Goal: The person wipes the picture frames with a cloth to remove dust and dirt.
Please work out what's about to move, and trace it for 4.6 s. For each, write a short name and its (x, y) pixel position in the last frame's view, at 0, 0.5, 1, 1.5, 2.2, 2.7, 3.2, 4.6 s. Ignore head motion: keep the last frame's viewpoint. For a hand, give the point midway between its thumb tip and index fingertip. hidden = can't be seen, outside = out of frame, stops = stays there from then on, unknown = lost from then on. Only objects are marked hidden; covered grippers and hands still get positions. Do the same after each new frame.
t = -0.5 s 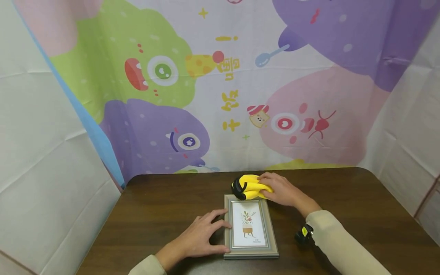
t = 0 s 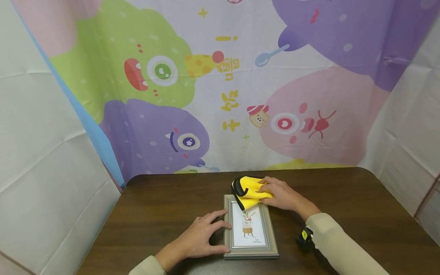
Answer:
yellow cloth with black trim: (251, 192) (239, 193) (229, 193) (232, 193) (251, 191) (248, 190) (233, 192) (245, 190)
right hand: (255, 195) (242, 195) (232, 195) (236, 194) (254, 192) (251, 192) (235, 194) (249, 190)

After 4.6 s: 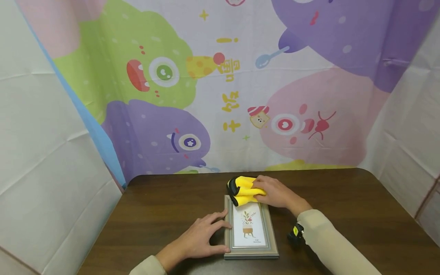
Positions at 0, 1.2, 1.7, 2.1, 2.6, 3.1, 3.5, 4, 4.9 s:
yellow cloth with black trim: (245, 190) (246, 188) (241, 189) (229, 189) (227, 189) (233, 189) (245, 188) (246, 188) (228, 189)
right hand: (250, 191) (251, 187) (243, 186) (231, 187) (228, 186) (236, 187) (247, 186) (247, 185) (230, 186)

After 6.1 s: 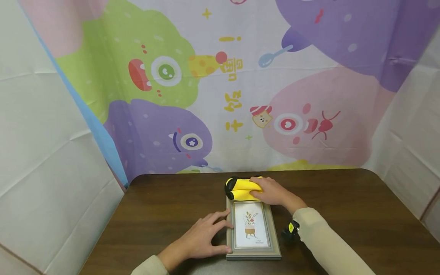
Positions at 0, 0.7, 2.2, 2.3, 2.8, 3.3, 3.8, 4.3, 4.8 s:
yellow cloth with black trim: (243, 189) (251, 181) (267, 196) (267, 196) (265, 197) (265, 199) (267, 205) (270, 221) (273, 236)
right hand: (245, 188) (253, 178) (267, 193) (266, 195) (265, 200) (265, 204) (267, 212) (270, 228) (273, 245)

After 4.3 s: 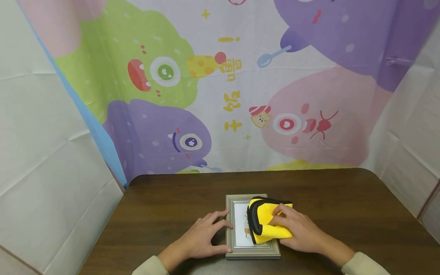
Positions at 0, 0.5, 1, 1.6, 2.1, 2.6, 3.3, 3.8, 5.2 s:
yellow cloth with black trim: (269, 220) (273, 235) (272, 234) (270, 227) (267, 210) (265, 200) (267, 217) (272, 235) (266, 207)
right hand: (270, 228) (273, 244) (272, 243) (271, 233) (267, 214) (265, 205) (269, 223) (272, 243) (266, 211)

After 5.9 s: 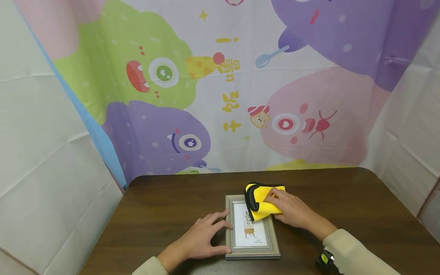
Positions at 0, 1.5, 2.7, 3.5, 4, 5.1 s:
yellow cloth with black trim: (264, 201) (254, 186) (239, 186) (225, 187) (232, 186) (239, 185)
right hand: (264, 205) (256, 184) (242, 184) (230, 186) (237, 185) (242, 184)

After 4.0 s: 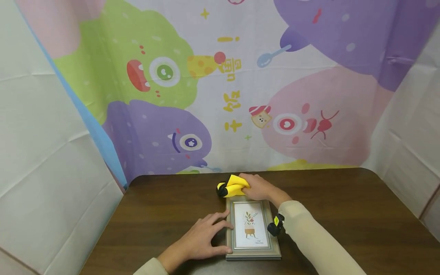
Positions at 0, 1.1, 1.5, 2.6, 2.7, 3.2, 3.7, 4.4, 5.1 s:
yellow cloth with black trim: (233, 186) (240, 185) (229, 185) (241, 186) (243, 185) (252, 181) (267, 181) (272, 189) (270, 191)
right hand: (238, 185) (243, 184) (233, 184) (245, 185) (247, 185) (256, 181) (266, 179) (268, 184) (264, 186)

